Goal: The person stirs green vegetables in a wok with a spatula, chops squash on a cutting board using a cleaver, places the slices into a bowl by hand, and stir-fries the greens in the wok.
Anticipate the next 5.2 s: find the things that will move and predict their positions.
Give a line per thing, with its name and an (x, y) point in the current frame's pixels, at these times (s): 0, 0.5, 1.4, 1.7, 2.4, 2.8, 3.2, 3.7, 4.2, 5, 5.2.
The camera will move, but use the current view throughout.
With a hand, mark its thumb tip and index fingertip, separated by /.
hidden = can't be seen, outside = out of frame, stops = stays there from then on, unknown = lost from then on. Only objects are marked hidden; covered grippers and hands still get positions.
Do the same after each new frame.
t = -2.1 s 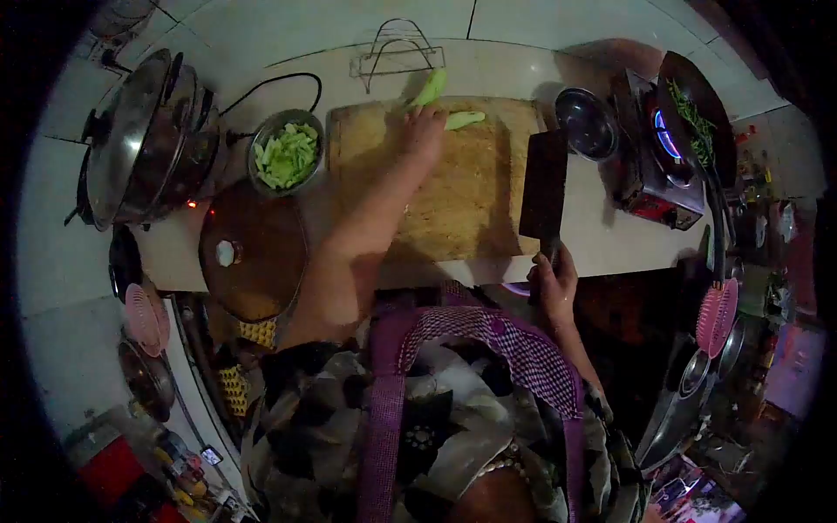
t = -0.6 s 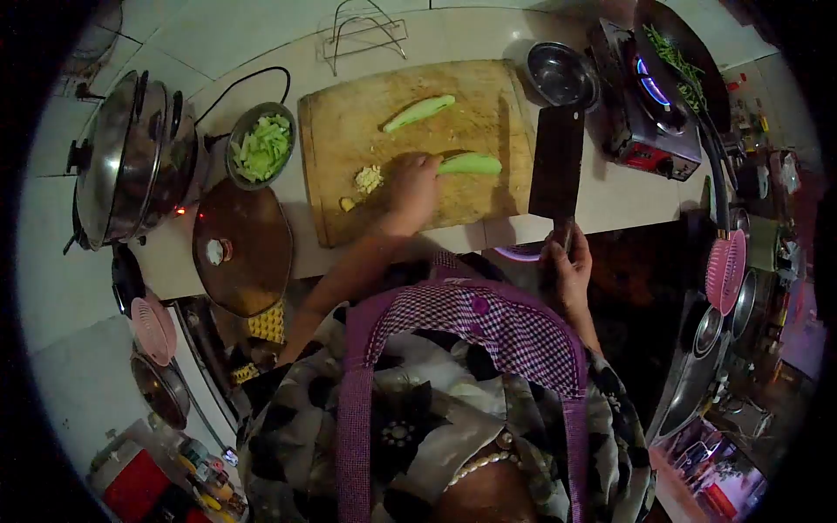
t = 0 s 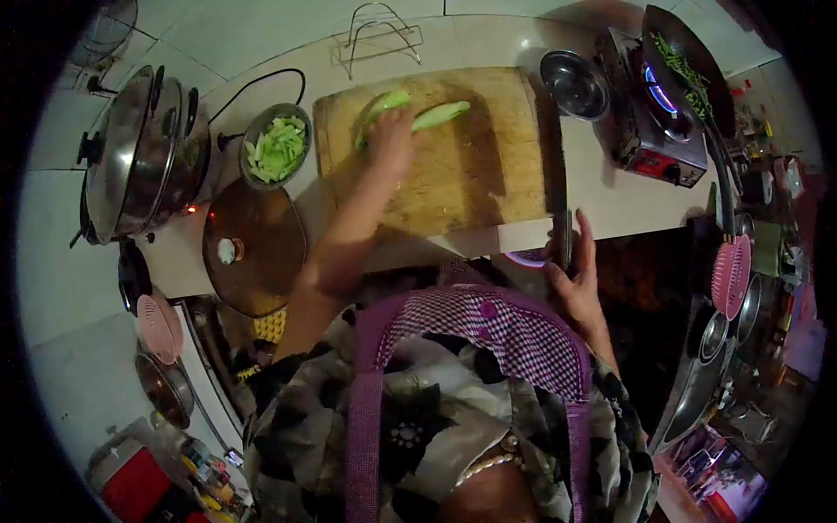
cleaver: (556, 170) (512, 168) (487, 180) (508, 177) (510, 181) (575, 145) (520, 174) (497, 181) (531, 140) stops
slender peeled squash piece: (441, 115) (473, 170) (468, 173) (466, 173) (464, 172) (496, 172) (492, 180) (497, 182) (502, 180) (500, 157) (502, 153)
left hand: (415, 130)/(406, 111) (465, 181)/(457, 165) (440, 213)/(425, 174) (447, 198)/(436, 166) (448, 201)/(441, 174) (478, 189)/(486, 175) (473, 199)/(481, 185) (486, 199)/(484, 186) (480, 180)/(478, 165) (489, 153)/(488, 145) (485, 152)/(489, 143)
right hand: (548, 264)/(577, 215) (529, 252)/(537, 232) (521, 264)/(530, 247) (537, 252)/(544, 235) (544, 255)/(547, 243) (583, 220)/(594, 199) (580, 227)/(579, 203) (560, 214)/(560, 191) (583, 195)/(583, 181) (583, 193)/(586, 174) (590, 177)/(587, 157)

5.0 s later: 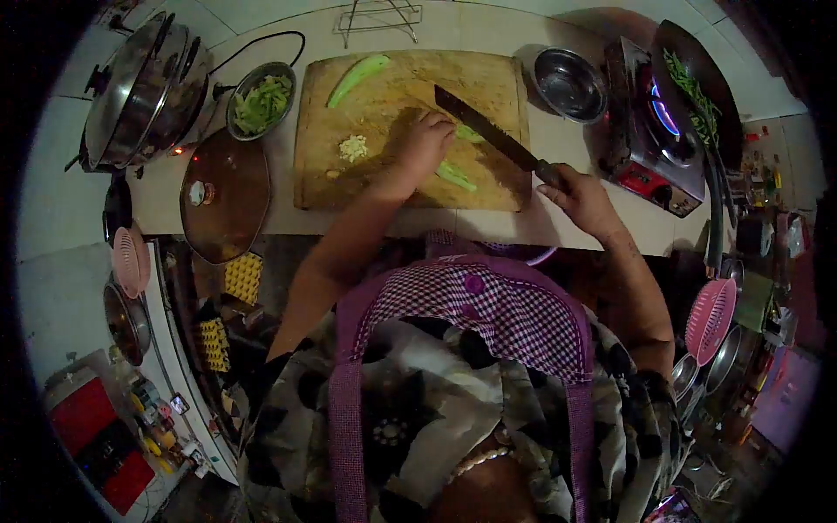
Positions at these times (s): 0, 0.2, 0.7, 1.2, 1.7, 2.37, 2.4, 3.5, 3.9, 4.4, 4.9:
cleaver: (487, 129) (484, 123) (470, 125) (466, 152) (485, 169) (485, 151) (485, 150) (528, 125) (477, 142) (544, 111) (551, 144)
slender peeled squash piece: (463, 144) (466, 140) (463, 154) (447, 169) (468, 175) (461, 176) (461, 176) (489, 154) (501, 144) (480, 147) (477, 146)
left hand: (452, 138)/(453, 130) (448, 136)/(454, 128) (447, 146)/(454, 136) (417, 184)/(421, 172) (444, 184)/(454, 170) (439, 183)/(446, 174) (439, 183)/(446, 175) (475, 163)/(483, 131) (461, 134)/(461, 115) (455, 121)/(461, 110) (342, 88)/(338, 70)
right hand: (543, 192)/(553, 175) (551, 175)/(555, 154) (526, 168)/(526, 150) (526, 218)/(535, 196) (540, 228)/(546, 216) (528, 222)/(535, 209) (530, 223)/(536, 211) (549, 212)/(556, 205) (534, 221)/(549, 201) (555, 204)/(550, 205) (557, 227)/(557, 226)

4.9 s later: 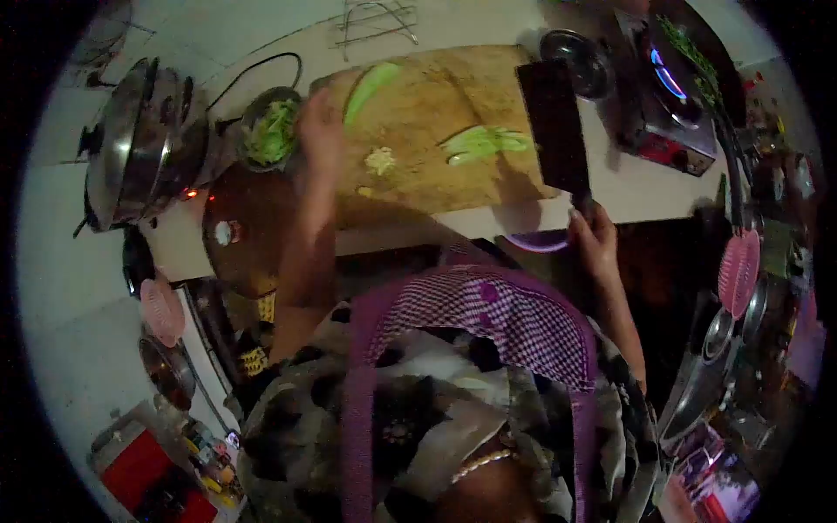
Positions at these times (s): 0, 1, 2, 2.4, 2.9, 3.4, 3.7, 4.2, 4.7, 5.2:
cleaver: (555, 128) (495, 142) (563, 164) (518, 169) (521, 168) (476, 172) (395, 149) (272, 101) (300, 117) (490, 131)
slender peeled squash piece: (481, 143) (482, 142) (512, 140) (498, 143) (505, 141) (478, 153) (371, 117) (272, 126) hidden hidden
left hand: (337, 108)/(328, 92) (450, 166)/(447, 138) (518, 154)/(507, 114) (513, 159)/(495, 116) (520, 147)/(499, 110) (501, 161)/(476, 122) (403, 114)/(373, 87) (259, 116)/(261, 113) (277, 101)/(261, 92) (380, 171)/(375, 147)
right hand: (574, 212)/(575, 211) (530, 212)/(545, 208) (579, 217)/(568, 231) (542, 224)/(538, 238) (542, 221)/(533, 235) (496, 226)/(492, 237) (421, 211)/(427, 214) (312, 156)/(327, 161) (355, 186)/(363, 183) (495, 220)/(499, 209)

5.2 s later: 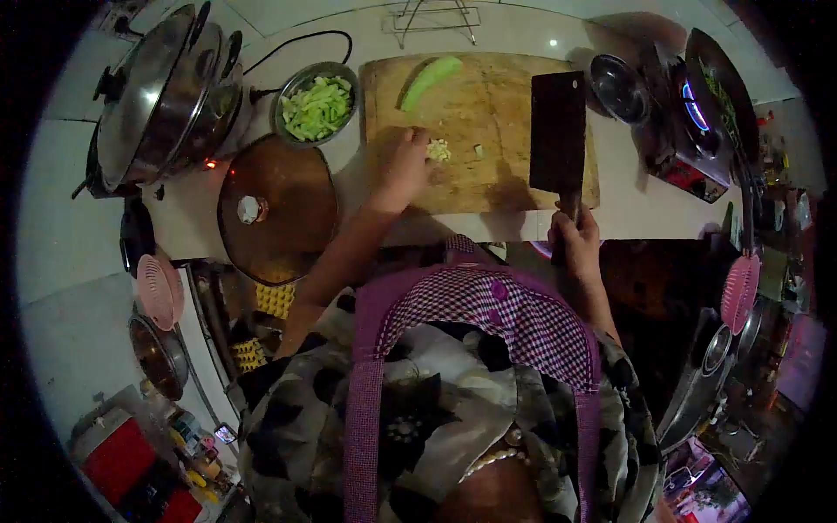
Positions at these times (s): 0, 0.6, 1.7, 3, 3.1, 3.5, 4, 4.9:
cleaver: (557, 136) (539, 135) (489, 129) (461, 165) (461, 164) (480, 138) (466, 140) (462, 144)
pile of chopped garlic: (437, 150) (453, 135) (470, 142) stops
left hand: (433, 161)/(431, 136) (451, 148)/(447, 131) (398, 174)/(401, 161) (440, 167)/(435, 166) (439, 173)/(433, 170) (452, 163)/(451, 154) (445, 158)/(441, 150) (440, 171)/(435, 161)
right hand: (557, 215)/(556, 206) (553, 217)/(552, 206) (532, 217)/(536, 190) (512, 227)/(518, 197) (512, 227)/(518, 198) (526, 209)/(529, 183) (512, 211)/(515, 186) (509, 217)/(510, 190)

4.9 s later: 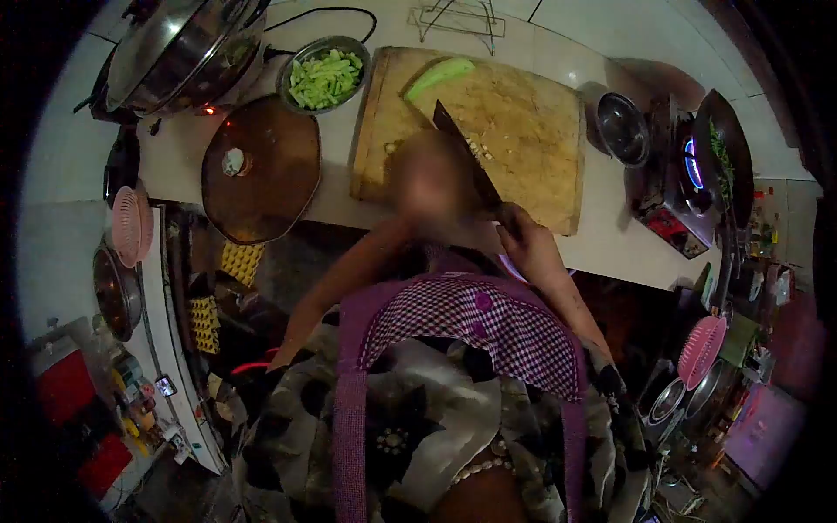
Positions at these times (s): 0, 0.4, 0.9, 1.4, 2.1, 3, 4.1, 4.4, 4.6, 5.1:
cleaver: (467, 156) (472, 159) (506, 151) (504, 152) (482, 150) (481, 153) (478, 155) (485, 153) (493, 148) (490, 147)
pile of chopped garlic: (479, 149) (479, 149) (468, 156) (466, 158) (459, 159) hidden hidden hidden hidden hidden
left hand: (440, 177)/(437, 167) (437, 171)/(432, 154) (456, 173)/(461, 161) (458, 173)/(460, 163) (447, 172)/(448, 161) (450, 176)/(452, 158) (455, 175)/(449, 160) stops
right hand: (498, 231)/(504, 206) (503, 231)/(509, 207) (525, 224)/(533, 208) (524, 225)/(532, 208) (507, 222)/(514, 203) (507, 227)/(517, 206) (506, 231)/(515, 207) (510, 226)/(516, 203) stops

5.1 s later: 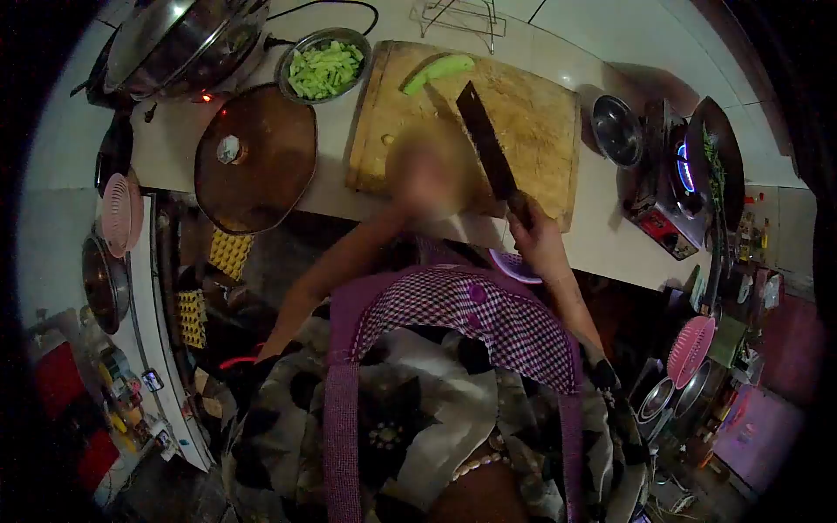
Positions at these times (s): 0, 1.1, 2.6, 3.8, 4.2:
cleaver: (487, 141) (463, 156) (472, 156) (483, 138) (487, 141)
left hand: (452, 173)/(444, 160) (436, 164)/(435, 154) (440, 173)/(433, 152) (438, 171)/(439, 156) (437, 166)/(443, 149)
right hand: (510, 217)/(516, 200) (494, 231)/(502, 207) (500, 227)/(508, 203) (503, 217)/(512, 194) (510, 216)/(515, 199)

